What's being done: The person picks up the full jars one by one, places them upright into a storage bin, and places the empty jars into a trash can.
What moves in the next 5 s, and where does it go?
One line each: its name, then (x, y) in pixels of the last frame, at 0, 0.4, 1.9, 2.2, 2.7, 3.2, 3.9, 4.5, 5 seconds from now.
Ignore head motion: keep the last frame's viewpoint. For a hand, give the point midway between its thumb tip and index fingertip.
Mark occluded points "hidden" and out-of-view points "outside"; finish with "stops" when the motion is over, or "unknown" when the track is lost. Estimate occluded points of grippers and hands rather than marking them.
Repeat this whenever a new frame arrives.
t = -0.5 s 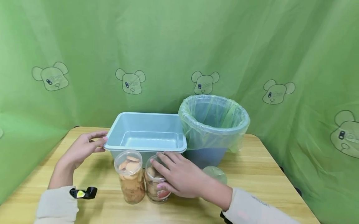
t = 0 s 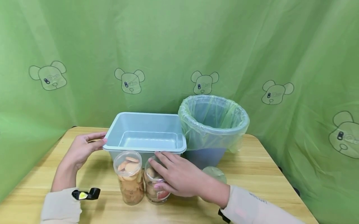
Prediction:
clear jar of walnuts with red label: (156, 181) (156, 181) (158, 180) (159, 176) (159, 157) (158, 135) (154, 124) (156, 131) (158, 135)
right hand: (161, 171) (157, 171) (159, 171) (160, 164) (159, 142) (157, 122) (152, 113) (155, 121) (158, 128)

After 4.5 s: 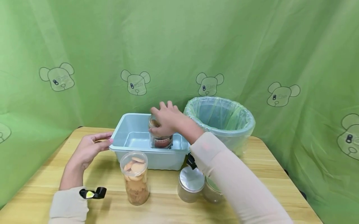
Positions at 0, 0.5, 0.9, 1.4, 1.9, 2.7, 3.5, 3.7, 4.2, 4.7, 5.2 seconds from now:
clear jar of walnuts with red label: (161, 132) (163, 136) (163, 139) (164, 140) (163, 140) hidden (164, 138) stops
right hand: (160, 122) (163, 129) (164, 133) (164, 133) (163, 132) (159, 138) (151, 157) (146, 162) (137, 165) (135, 167) (135, 173)

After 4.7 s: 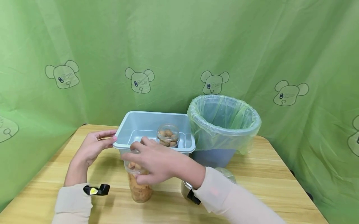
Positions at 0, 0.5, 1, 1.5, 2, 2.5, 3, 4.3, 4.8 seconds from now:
tall clear jar of biscuits: (140, 177) (139, 177) (138, 176) (134, 168) (132, 148) (135, 124) (142, 121) (143, 134) (143, 134)
right hand: (139, 165) (139, 171) (139, 170) (133, 159) (129, 135) (134, 109) (141, 109) (144, 131) (144, 129)

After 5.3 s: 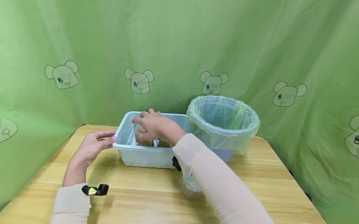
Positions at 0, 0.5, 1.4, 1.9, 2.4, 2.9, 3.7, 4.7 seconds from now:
left hand: (126, 135) (126, 135) (126, 136) (126, 135) (126, 136) (126, 136) (126, 136) (134, 124)
right hand: (144, 129) (152, 121) (183, 113) (211, 111) (241, 110) (260, 115) (265, 120) (265, 120)

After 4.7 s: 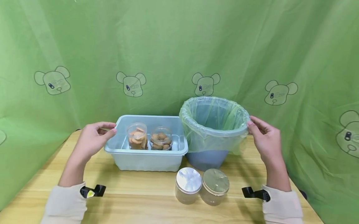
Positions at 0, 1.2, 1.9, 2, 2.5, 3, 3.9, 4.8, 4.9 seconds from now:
empty clear jar with silver lid: (188, 185) (188, 185) (188, 185) (188, 185) (189, 186) (189, 185) (198, 171) (204, 120) (204, 115)
left hand: (126, 128) (183, 145) (202, 177) (203, 181) (205, 183) (206, 183) (215, 170) (222, 117) (223, 112)

